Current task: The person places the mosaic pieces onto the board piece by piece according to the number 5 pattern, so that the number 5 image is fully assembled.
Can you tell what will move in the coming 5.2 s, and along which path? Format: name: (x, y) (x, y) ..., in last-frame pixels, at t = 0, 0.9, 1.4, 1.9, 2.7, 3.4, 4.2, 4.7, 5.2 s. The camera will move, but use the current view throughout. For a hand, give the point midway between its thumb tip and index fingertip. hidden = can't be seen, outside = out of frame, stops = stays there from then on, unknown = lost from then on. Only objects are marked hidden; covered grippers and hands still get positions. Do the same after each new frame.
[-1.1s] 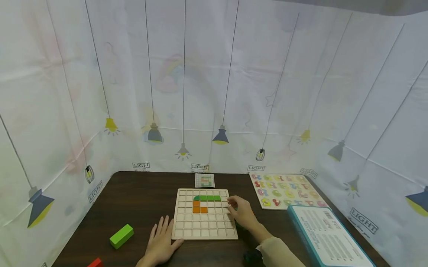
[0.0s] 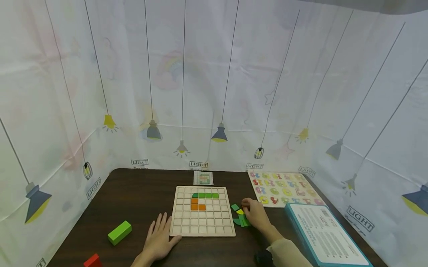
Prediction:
orange square tile: hidden (244, 204) (224, 205) (212, 207) stops
right hand: (249, 202) (249, 199) (230, 198) (219, 202) (222, 201) (244, 204) (247, 204) (248, 203) (249, 201)

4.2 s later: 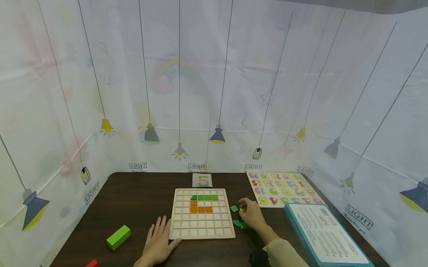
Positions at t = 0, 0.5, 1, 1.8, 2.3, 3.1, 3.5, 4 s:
yellow rounded tile: (243, 210) (243, 210) (243, 207) (225, 206) (218, 208) stops
right hand: (246, 205) (248, 204) (248, 202) (232, 201) (224, 202) (222, 203) (223, 202) (239, 199)

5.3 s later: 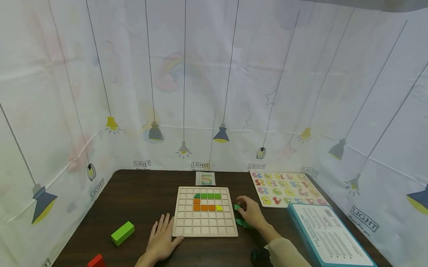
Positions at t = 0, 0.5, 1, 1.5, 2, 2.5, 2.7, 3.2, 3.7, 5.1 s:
green square tile: (237, 207) (230, 209) (222, 212) stops
green square tile: (255, 215) (255, 215) (255, 215) (255, 215) (255, 215) (255, 215) (255, 215) (255, 215) (254, 214) (235, 213)
right hand: (244, 201) (237, 203) (229, 205) (227, 208) (230, 204) (246, 201) (254, 201) (261, 207) (260, 210) (240, 208)

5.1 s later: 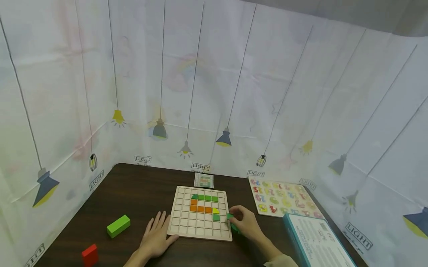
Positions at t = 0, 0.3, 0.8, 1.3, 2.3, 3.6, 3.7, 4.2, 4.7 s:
green square tile: (230, 217) (223, 219) (216, 223) stops
green quarter-circle tile: (234, 225) (234, 225) (234, 225) (234, 225) (234, 225) (234, 223) (231, 224) (220, 230) (216, 231)
right hand: (236, 212) (230, 214) (223, 219) (223, 219) (249, 214) (240, 220) (238, 220) (227, 225) (224, 226)

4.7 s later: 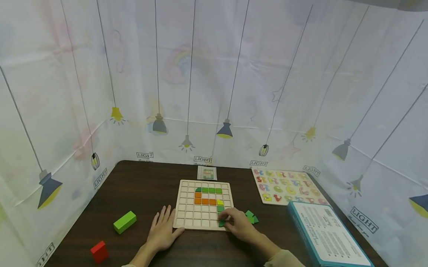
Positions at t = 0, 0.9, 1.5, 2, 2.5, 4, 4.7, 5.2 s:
green square tile: hidden hidden (249, 214) (249, 214) (249, 214) (225, 213) (214, 222) (214, 222)
right hand: (229, 218) (237, 209) (261, 210) (261, 214) (258, 207) (234, 209) (222, 218) (222, 217)

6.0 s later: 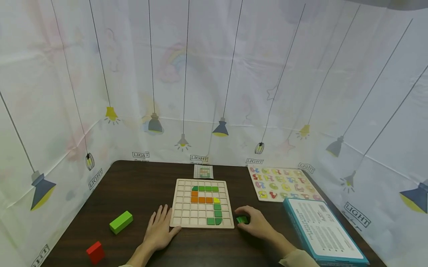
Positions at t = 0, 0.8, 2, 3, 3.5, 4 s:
green square tile: (239, 220) (239, 219) (219, 215) (202, 220) stops
right hand: (243, 215) (244, 215) (226, 210) (208, 215) (216, 209) (246, 210)

